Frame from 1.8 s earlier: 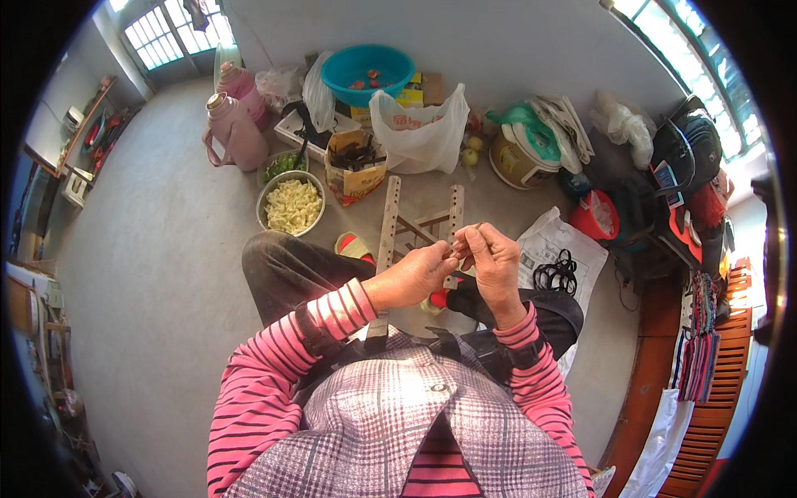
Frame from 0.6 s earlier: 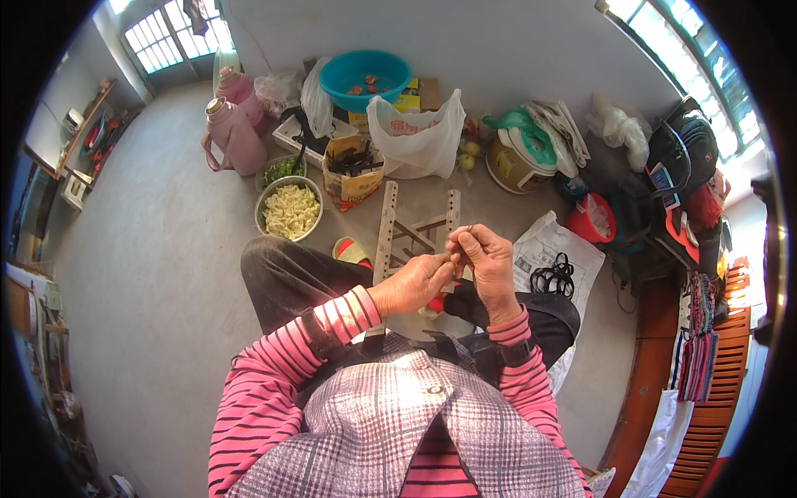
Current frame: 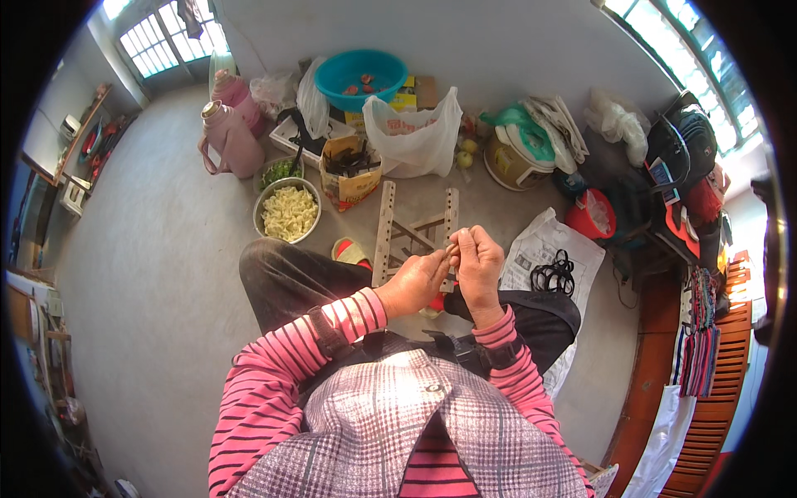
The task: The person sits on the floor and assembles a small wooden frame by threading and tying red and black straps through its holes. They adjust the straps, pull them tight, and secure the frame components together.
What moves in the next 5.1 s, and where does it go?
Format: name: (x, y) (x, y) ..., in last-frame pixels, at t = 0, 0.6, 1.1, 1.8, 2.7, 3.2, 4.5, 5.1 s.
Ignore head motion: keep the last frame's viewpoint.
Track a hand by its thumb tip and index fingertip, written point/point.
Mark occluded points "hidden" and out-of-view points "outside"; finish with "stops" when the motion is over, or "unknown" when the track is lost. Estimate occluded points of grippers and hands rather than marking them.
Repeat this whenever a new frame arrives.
thin metal wire: (452, 250) (451, 252) (450, 250) (456, 247) (453, 257) (470, 255) stops
right hand: (461, 231)/(454, 244) (470, 234)/(456, 246) (470, 234)/(454, 237) (469, 235)/(459, 244) (464, 235)/(457, 245) (494, 215)/(484, 228) (516, 214)/(500, 224) (518, 218)/(502, 229)

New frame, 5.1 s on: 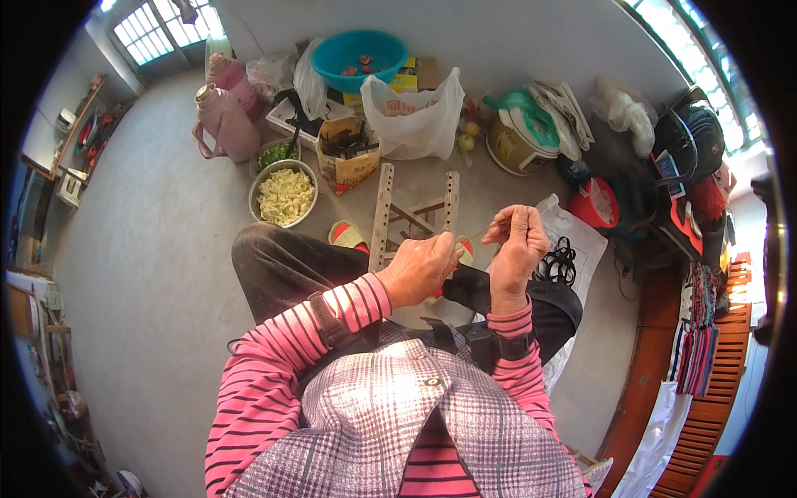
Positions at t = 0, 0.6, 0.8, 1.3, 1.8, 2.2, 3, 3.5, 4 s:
yellow-handled pliers: hidden hidden hidden hidden hidden (542, 285) (481, 287) (517, 290) (590, 299)
thin metal wire: (471, 237) (485, 227) (485, 226) (468, 222) (502, 229) (485, 185) (431, 217) (406, 232) (408, 243)
left hand: (460, 258)/(442, 253) (480, 242)/(475, 248) (479, 236)/(475, 248) (467, 233)/(470, 239) (495, 236)/(498, 246) (485, 189)/(484, 200) (423, 183)/(418, 190) (408, 218)/(405, 225) (407, 239)/(406, 245)
right hand: (522, 206)/(505, 216) (504, 208)/(492, 221) (501, 210)/(489, 223) (486, 210)/(477, 224) (517, 213)/(510, 226) (576, 258)/(570, 263) (471, 299)/(483, 294) (509, 306)/(512, 309) (574, 308)/(575, 306)

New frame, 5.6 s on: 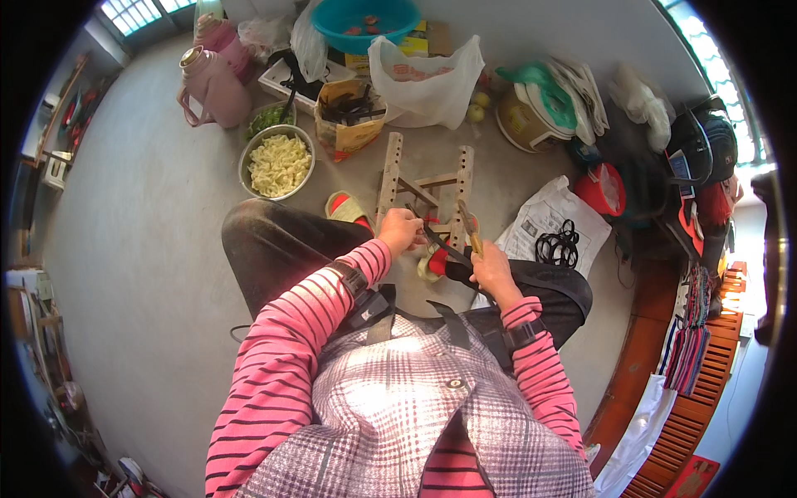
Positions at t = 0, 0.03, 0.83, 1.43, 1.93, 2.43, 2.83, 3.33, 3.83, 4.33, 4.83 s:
yellow-handled pliers: (472, 232) (471, 232) (545, 248) (619, 317) (594, 304) (534, 272) (521, 270) (514, 267) (512, 237) (533, 206) (566, 183)
long black strap: (448, 249) (448, 249) (474, 252) (544, 301) (534, 295) (479, 282) (496, 273) (490, 275) (484, 261) (520, 262) (531, 276)
thin metal wire: hidden hidden hidden hidden hidden (466, 240) (468, 226) (467, 226) (472, 235) (498, 186) (534, 190)
left hand: (421, 220)/(420, 227) (420, 221)/(420, 227) (430, 233)/(427, 240) (455, 249)/(460, 249) (471, 243)/(468, 248) (464, 225)/(462, 233) (463, 218)/(462, 226) (463, 214)/(463, 222) (479, 213)/(478, 223) (500, 183)/(499, 196) (534, 187)/(528, 202)
right hand: (474, 253)/(479, 255) (474, 254)/(479, 256) (533, 282)/(536, 274) (602, 342)/(604, 336) (576, 325)/(580, 322) (529, 299)/(540, 296) (508, 305)/(516, 297) (501, 302)/(508, 293) (496, 271)/(500, 265) (516, 232)/(508, 231) (536, 212)/(533, 208)

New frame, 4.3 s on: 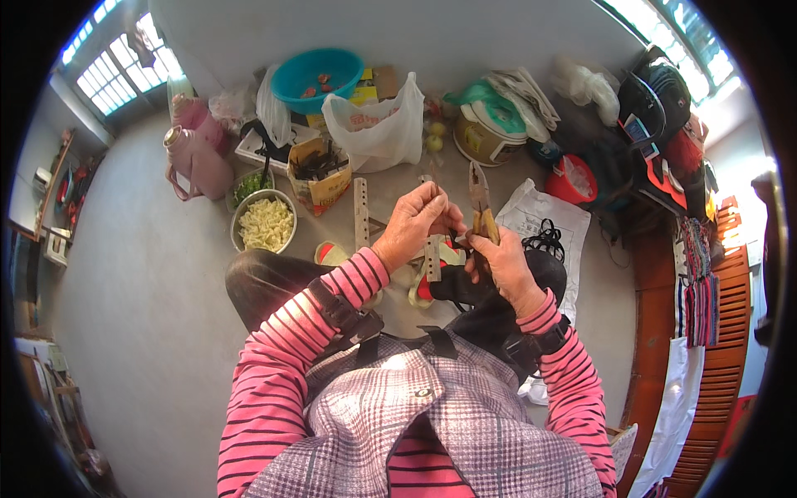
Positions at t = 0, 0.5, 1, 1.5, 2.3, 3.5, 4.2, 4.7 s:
yellow-handled pliers: (481, 208) (496, 177) (497, 168) (504, 174) (465, 185) (471, 184) (477, 198) (452, 254)
long black strap: (476, 259) (483, 266) (473, 238) (443, 225) (451, 229) (457, 247) (455, 245) (479, 239)
thin metal wire: (442, 199) (469, 192) (428, 172) (367, 156) (407, 180) (432, 192) (427, 195) (407, 191)
left hand: (443, 196)/(446, 208) (467, 189)/(468, 204) (430, 171)/(437, 183) (365, 153)/(375, 165) (399, 168)/(408, 182) (426, 183)/(433, 195) (433, 201)/(429, 206) (422, 197)/(420, 200)
right hand: (471, 235)/(466, 237) (479, 211)/(477, 209) (483, 202)/(481, 195) (486, 203)/(486, 196) (458, 221)/(459, 210) (455, 228)/(457, 215) (469, 229)/(462, 226) (456, 284)/(440, 283)

